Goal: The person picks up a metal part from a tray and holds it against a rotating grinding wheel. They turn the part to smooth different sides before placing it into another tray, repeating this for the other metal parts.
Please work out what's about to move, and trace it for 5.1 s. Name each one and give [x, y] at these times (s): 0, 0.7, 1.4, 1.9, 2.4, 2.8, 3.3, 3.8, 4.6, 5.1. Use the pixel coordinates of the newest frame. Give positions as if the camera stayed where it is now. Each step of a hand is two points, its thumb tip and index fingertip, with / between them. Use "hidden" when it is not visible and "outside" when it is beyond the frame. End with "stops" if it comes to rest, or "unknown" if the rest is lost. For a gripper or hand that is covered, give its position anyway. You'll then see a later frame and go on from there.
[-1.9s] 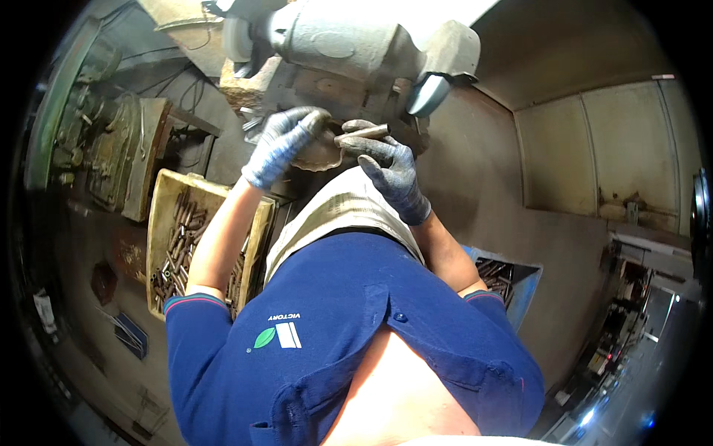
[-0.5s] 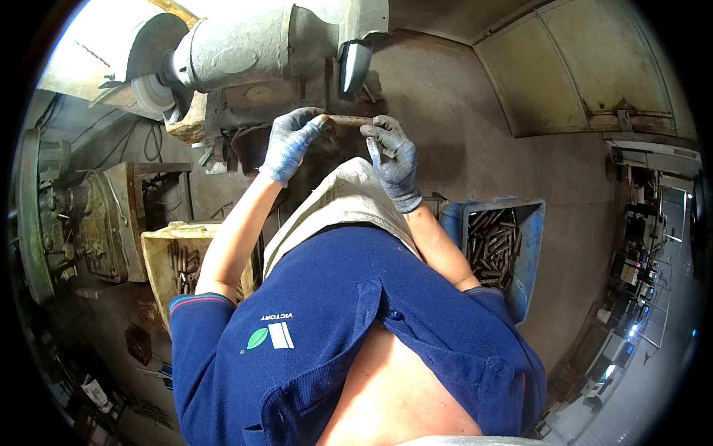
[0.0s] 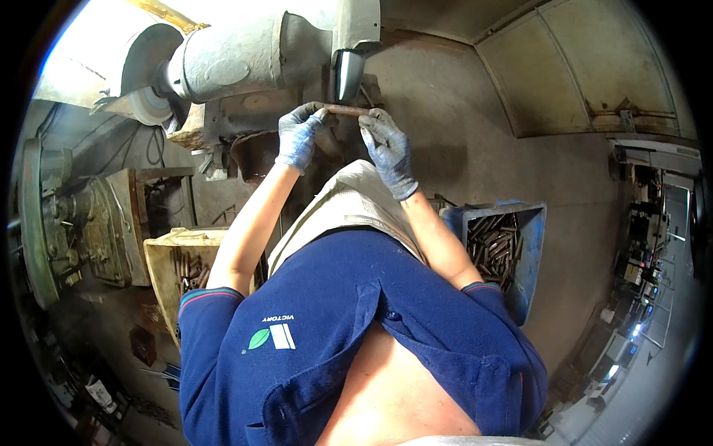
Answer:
brown perforated metal tube: [346, 110] [339, 105] [342, 106] [321, 111] [321, 128] [334, 118] [349, 113] [351, 105] [347, 106] [323, 106]
left hand: [326, 112]/[330, 108] [322, 107]/[324, 104] [323, 105]/[325, 105] [299, 117]/[302, 113] [292, 118]/[297, 127] [309, 125]/[311, 121] [327, 115]/[330, 114] [332, 106]/[334, 105] [329, 104]/[332, 104] [304, 111]/[306, 108]
right hand: [361, 132]/[362, 119] [357, 117]/[356, 113] [360, 111]/[359, 122] [342, 132]/[340, 118] [340, 167]/[344, 139] [355, 147]/[356, 128] [373, 129]/[368, 120] [373, 115]/[368, 112] [370, 108]/[365, 117] [340, 123]/[341, 114]

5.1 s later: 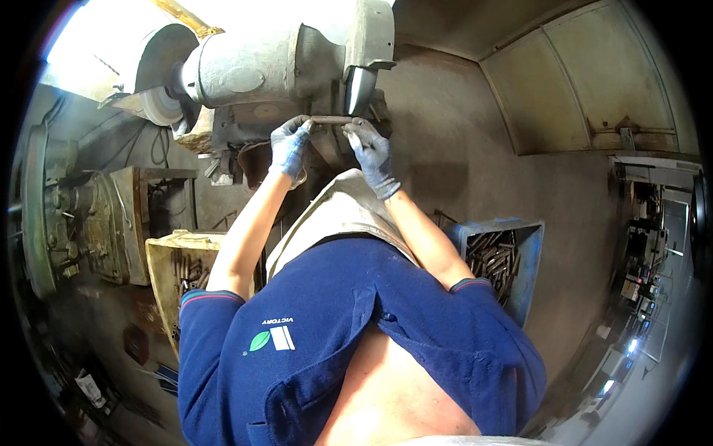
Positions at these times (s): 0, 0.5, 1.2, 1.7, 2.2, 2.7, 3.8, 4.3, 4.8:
brown perforated metal tube: [331, 119] [352, 139] [489, 252] hidden hidden hidden hidden hidden hidden
brown perforated metal tube: hidden hidden hidden hidden hidden hidden [228, 197] [331, 150] [348, 128]
left hand: [312, 123]/[314, 121] [325, 146]/[328, 137] [316, 155]/[320, 154] [297, 172]/[300, 170] [178, 297]/[175, 292] [186, 300]/[185, 297] [222, 217]/[216, 203] [312, 159]/[314, 144] [326, 130]/[329, 125]
right hand: [347, 137]/[348, 128] [363, 182]/[376, 153] [486, 269]/[485, 261] [481, 253]/[482, 249] [393, 172]/[397, 168] [380, 186]/[382, 183] [307, 195]/[298, 182] [344, 166]/[344, 157] [364, 146]/[361, 137]

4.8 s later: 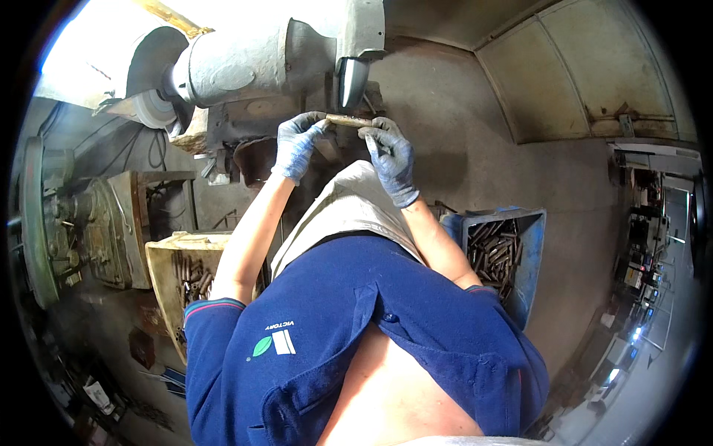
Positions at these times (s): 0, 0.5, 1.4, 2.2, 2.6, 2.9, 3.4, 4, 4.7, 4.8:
brown perforated metal tube: [349, 120] [364, 113] [360, 113] [336, 129] [342, 133] [343, 137] [350, 122] [342, 113] [337, 111] [333, 111]
left hand: [325, 123]/[328, 119] [349, 115]/[350, 111] [339, 114]/[341, 113] [311, 137]/[313, 129] [313, 140]/[316, 131] [313, 129]/[319, 132] [326, 125]/[328, 124] [325, 113]/[328, 113] [322, 112]/[325, 112] [318, 113]/[321, 112]
right hand: [366, 138]/[363, 129] [385, 125]/[381, 121] [378, 118]/[375, 131] [353, 157]/[357, 136] [356, 174]/[366, 144] [356, 177]/[365, 147] [366, 149]/[370, 131] [359, 127]/[360, 120] [356, 122]/[355, 119] [353, 123]/[352, 118]

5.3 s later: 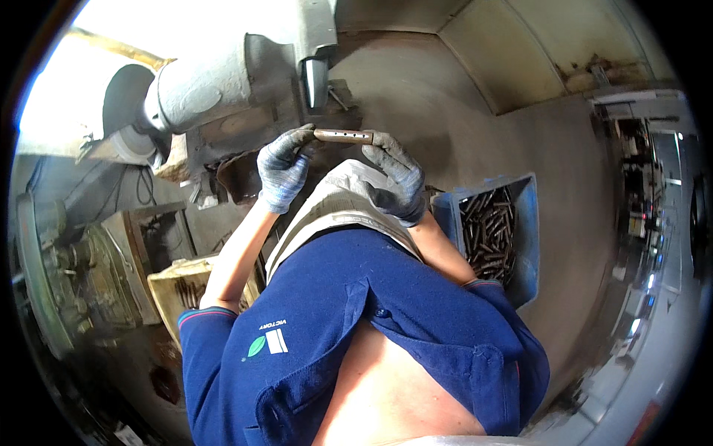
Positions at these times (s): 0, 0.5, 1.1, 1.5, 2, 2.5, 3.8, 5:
brown perforated metal tube: [343, 136] [495, 243] hidden hidden hidden hidden hidden hidden
yellowish perforated metal tube: hidden hidden hidden hidden hidden hidden [264, 157] [319, 111]
left hand: [313, 146]/[314, 133] [303, 170]/[300, 171] [240, 210]/[241, 204] [189, 318]/[183, 314] [199, 306]/[198, 309] [195, 313]/[195, 311] [241, 157]/[254, 164] [301, 119]/[304, 115]
right hand: [358, 178]/[367, 148] [483, 252]/[488, 250] [406, 182]/[407, 175] [358, 149]/[359, 144] [364, 166]/[366, 161] [368, 174]/[370, 171] [284, 183]/[283, 159] [339, 125]/[338, 116]

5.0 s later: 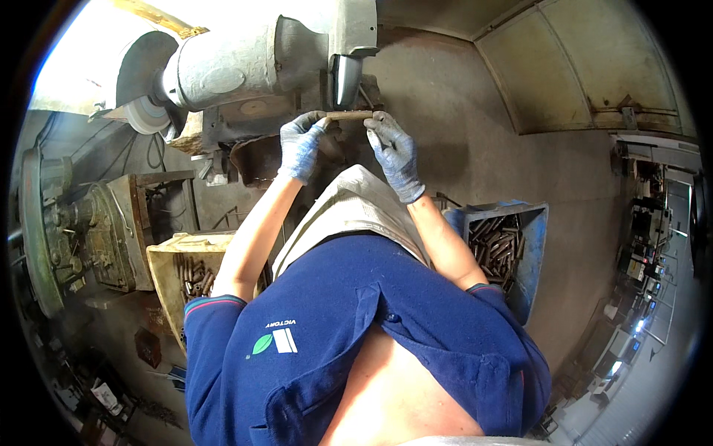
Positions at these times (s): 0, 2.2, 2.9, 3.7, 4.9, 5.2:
yellowish perforated metal tube: [349, 115] [332, 133] [341, 125] [345, 109] [328, 116] [350, 133]
left hand: [329, 120]/[332, 115] [300, 137]/[303, 132] [317, 132]/[319, 129] [326, 110]/[329, 110] [305, 123]/[308, 118] [320, 142]/[321, 130]
right hand: [368, 134]/[368, 124] [345, 175]/[354, 143] [361, 154]/[362, 136] [361, 122]/[361, 118] [345, 140]/[347, 123] [361, 179]/[374, 148]

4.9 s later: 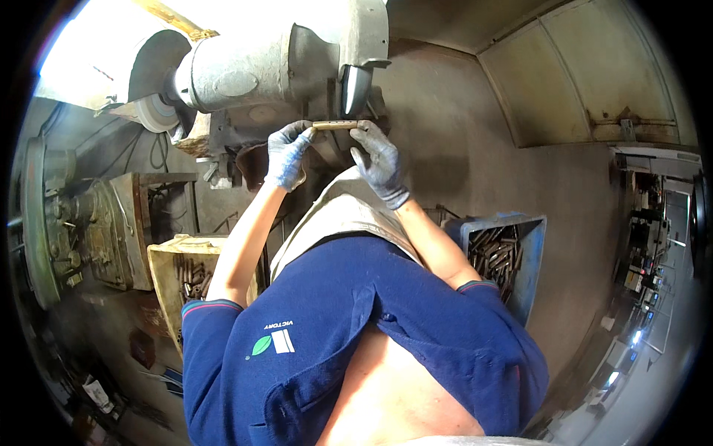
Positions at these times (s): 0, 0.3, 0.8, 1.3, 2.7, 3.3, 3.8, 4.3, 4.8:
yellowish perforated metal tube: [335, 125] [358, 142] [469, 218] hidden hidden hidden hidden hidden hidden
brown perforated metal tube: hidden hidden hidden hidden [189, 260] [287, 221] [339, 151] [347, 134] [364, 121]
left hand: [313, 130]/[315, 126] [328, 150]/[329, 138] [329, 160]/[332, 158] [306, 176]/[310, 173] [174, 260]/[179, 255] [293, 194]/[297, 201] [312, 165]/[310, 157] [324, 139]/[326, 136] [346, 123]/[349, 121]
right hand: [351, 149]/[354, 132] [367, 187]/[380, 158] [475, 239]/[475, 233] [501, 265]/[505, 268] [341, 211]/[336, 203] [300, 221]/[298, 210] [365, 158]/[357, 157] [363, 154]/[362, 144] [383, 130]/[383, 128]

